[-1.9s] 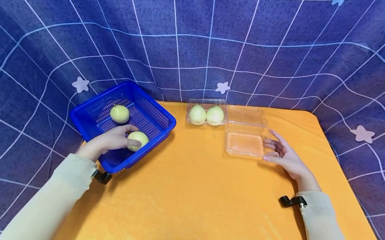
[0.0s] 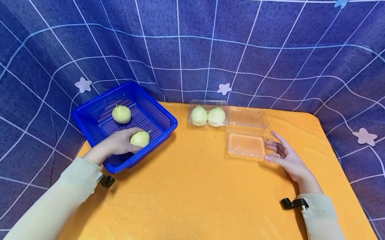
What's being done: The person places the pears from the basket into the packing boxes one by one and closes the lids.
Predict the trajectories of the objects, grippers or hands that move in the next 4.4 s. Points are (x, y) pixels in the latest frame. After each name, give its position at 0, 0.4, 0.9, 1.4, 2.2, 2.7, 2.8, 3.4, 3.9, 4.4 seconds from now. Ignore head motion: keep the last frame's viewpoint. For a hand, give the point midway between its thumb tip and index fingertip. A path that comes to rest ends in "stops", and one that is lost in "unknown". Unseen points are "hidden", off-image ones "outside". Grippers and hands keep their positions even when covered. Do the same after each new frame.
pale yellow-green pear: (140, 141) (136, 135) (130, 129) (129, 125) (134, 119) (142, 116) (144, 115) (160, 112) (176, 115) (192, 118)
left hand: (139, 140) (138, 134) (131, 125) (129, 121) (134, 113) (142, 110) (144, 110) (160, 107) (176, 111) (192, 113)

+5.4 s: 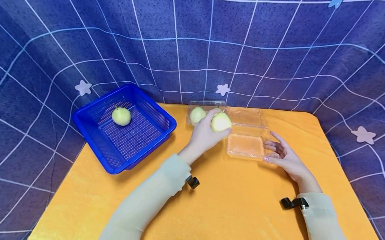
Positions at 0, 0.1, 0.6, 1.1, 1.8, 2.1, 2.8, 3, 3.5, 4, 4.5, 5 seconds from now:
pale yellow-green pear: (221, 124) (224, 125) (238, 126) (248, 133) (253, 140) (255, 141) (256, 142) (256, 142) (256, 144) stops
left hand: (222, 119) (225, 120) (240, 121) (250, 128) (254, 135) (255, 137) (257, 138) stops

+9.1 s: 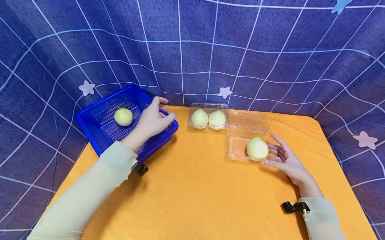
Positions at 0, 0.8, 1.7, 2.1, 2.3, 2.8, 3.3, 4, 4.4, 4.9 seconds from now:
pale yellow-green pear: (123, 117) (123, 117) (123, 117) (123, 117) (125, 117) (124, 117) (124, 116) (128, 116) (130, 117) (132, 117)
left hand: (167, 107) (127, 90) (121, 103) (120, 106) (120, 108) (121, 110) (122, 112) (125, 113) (128, 114) (130, 115)

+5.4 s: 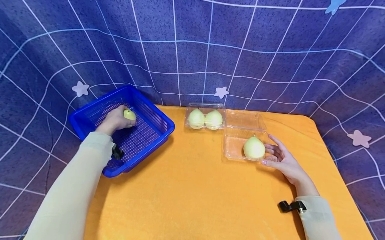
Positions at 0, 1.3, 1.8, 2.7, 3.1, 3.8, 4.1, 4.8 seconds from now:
pale yellow-green pear: (129, 118) (132, 120) (134, 118) (135, 122) (136, 118) (141, 108) (153, 106) (179, 111)
left hand: (128, 117) (130, 117) (131, 115) (135, 118) (136, 113) (141, 101) (152, 99) (178, 106)

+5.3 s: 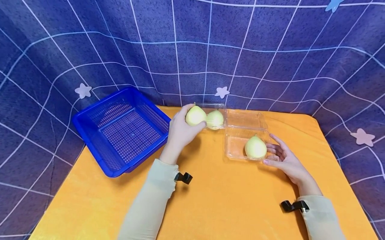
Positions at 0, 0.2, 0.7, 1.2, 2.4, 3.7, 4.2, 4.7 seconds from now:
pale yellow-green pear: (196, 118) (202, 121) (223, 126) (231, 131) (239, 140) (239, 145) stops
left hand: (195, 113) (202, 117) (223, 122) (232, 128) (240, 138) (238, 141) stops

